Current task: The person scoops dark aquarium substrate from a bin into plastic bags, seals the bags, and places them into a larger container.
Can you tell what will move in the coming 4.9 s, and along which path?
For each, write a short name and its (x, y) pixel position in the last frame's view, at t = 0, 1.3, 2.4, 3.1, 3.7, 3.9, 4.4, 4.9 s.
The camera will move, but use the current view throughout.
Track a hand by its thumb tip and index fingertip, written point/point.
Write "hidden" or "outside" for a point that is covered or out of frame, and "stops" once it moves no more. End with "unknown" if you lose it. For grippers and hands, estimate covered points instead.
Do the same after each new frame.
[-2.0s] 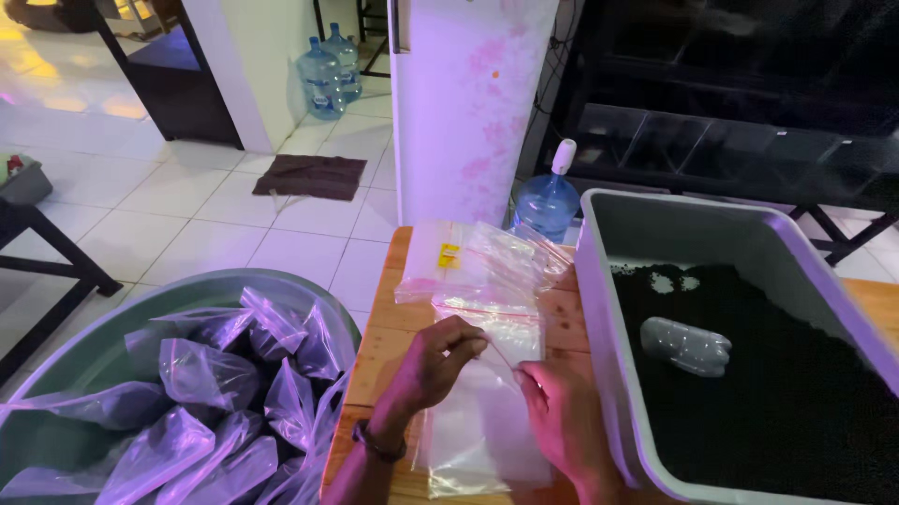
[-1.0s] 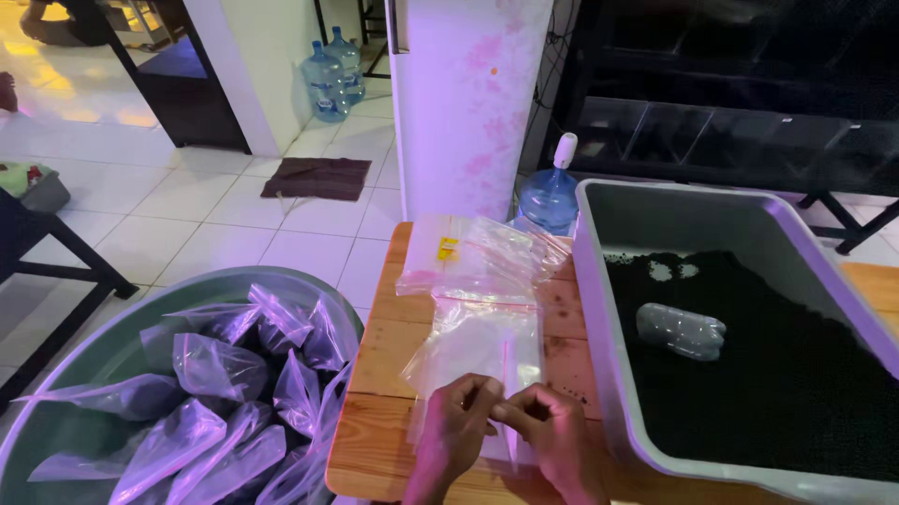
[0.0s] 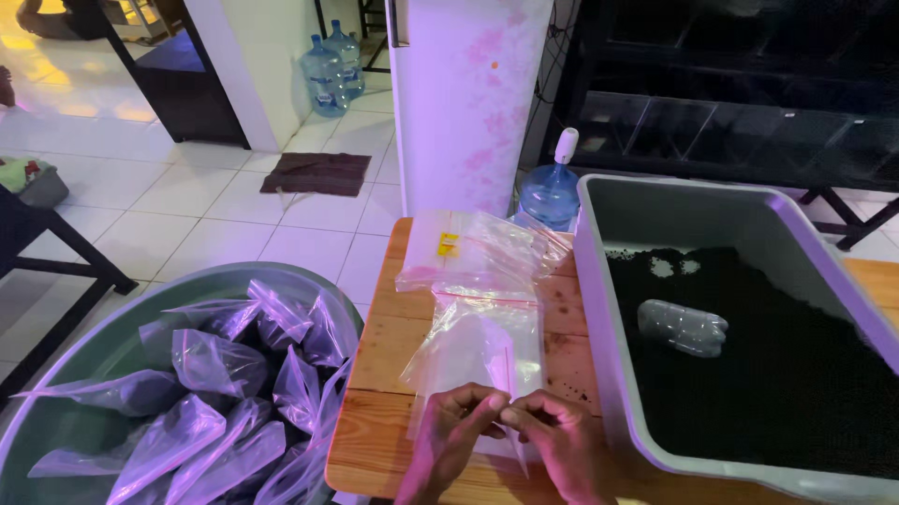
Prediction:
clear zip-top plastic bag: (471, 365) (463, 364) (541, 361) (593, 352) (590, 354) (592, 351) (606, 336) (643, 331)
cut plastic bottle scoop: (683, 327) (683, 327) (683, 327) (663, 328) (663, 324) (665, 311) (646, 316) (669, 312)
left hand: (503, 397)/(513, 406) (498, 389)/(495, 406) (539, 369)/(510, 355) (574, 339)/(556, 333) (566, 342)/(549, 337) (566, 339)/(547, 340) (575, 330)/(557, 331) (606, 317)/(588, 315)
right hand: (503, 414)/(502, 423) (534, 387)/(524, 392) (598, 349)/(573, 319) (694, 371)/(673, 317) (665, 358)/(655, 303) (679, 347)/(667, 311) (660, 343)/(643, 314) (675, 356)/(657, 324)

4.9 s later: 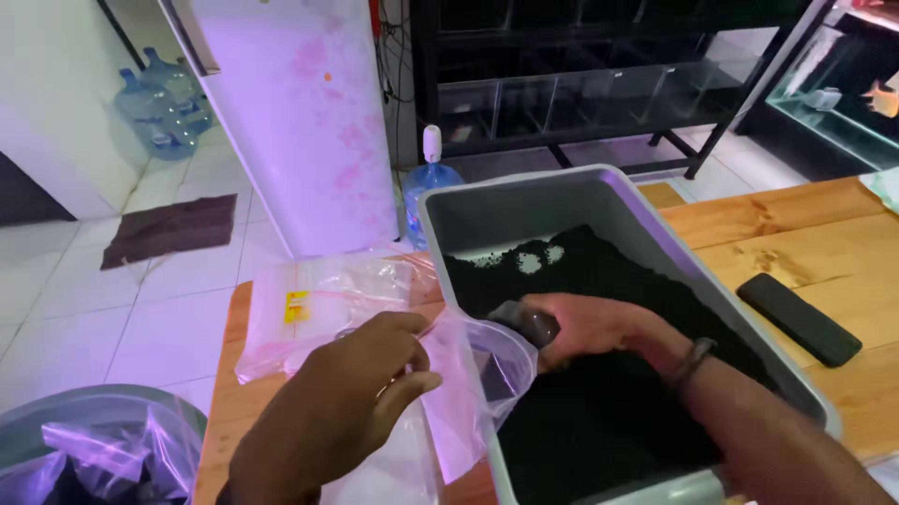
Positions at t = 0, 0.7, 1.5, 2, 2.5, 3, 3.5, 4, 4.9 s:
clear zip-top plastic bag: (475, 386) (472, 392) (460, 401) (465, 416) (467, 432) (466, 435) (466, 434) (476, 422) (477, 425)
cut plastic bottle scoop: (524, 324) (555, 286) (570, 297) (575, 307) (580, 316) (546, 345) (534, 354) (596, 358) (601, 324)
left hand: (432, 383)/(413, 385) (454, 360)/(431, 364) (451, 365)/(431, 369) (458, 384)/(433, 393) (470, 401)/(450, 406) (472, 395)/(459, 396) (468, 396)/(465, 394) (473, 403)/(463, 406) (472, 404)/(457, 409)
right hand: (538, 372)/(519, 337) (573, 342)/(544, 273) (596, 354)/(556, 275) (530, 390)/(524, 362) (593, 374)/(562, 318) (576, 404)/(533, 321) (560, 416)/(517, 322) (627, 397)/(606, 353) (620, 387)/(577, 317)

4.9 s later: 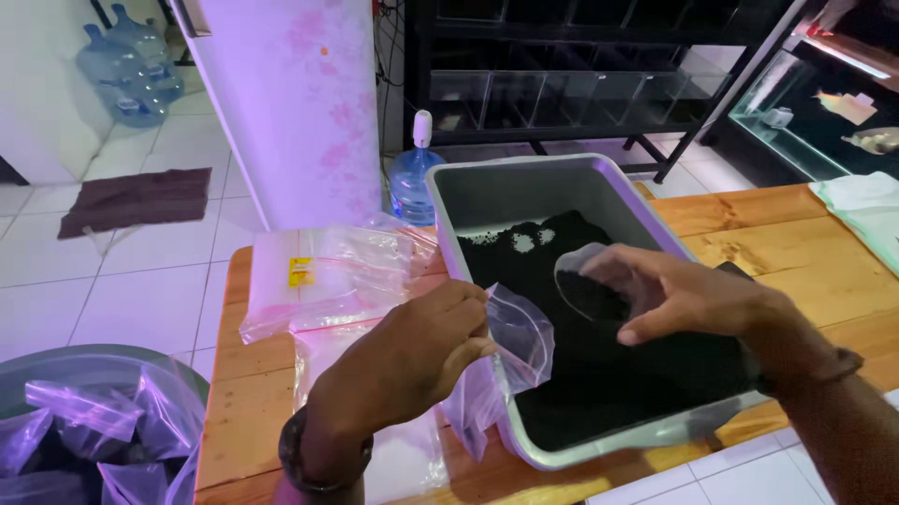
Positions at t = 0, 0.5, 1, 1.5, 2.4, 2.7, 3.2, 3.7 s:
clear zip-top plastic bag: (499, 365) (487, 380) (497, 365) (502, 367) (496, 365) (492, 371) (494, 370) (496, 362)
cut plastic bottle scoop: (604, 285) (541, 309) (589, 294) (602, 327) (610, 280) (567, 299) (575, 303) (568, 317)
right hand: (620, 338)/(580, 281) (570, 348)/(534, 308) (626, 338)/(580, 270) (629, 358)/(613, 331) (642, 324)/(595, 273) (597, 345)/(550, 285) (615, 348)/(566, 281) (601, 339)/(581, 315)

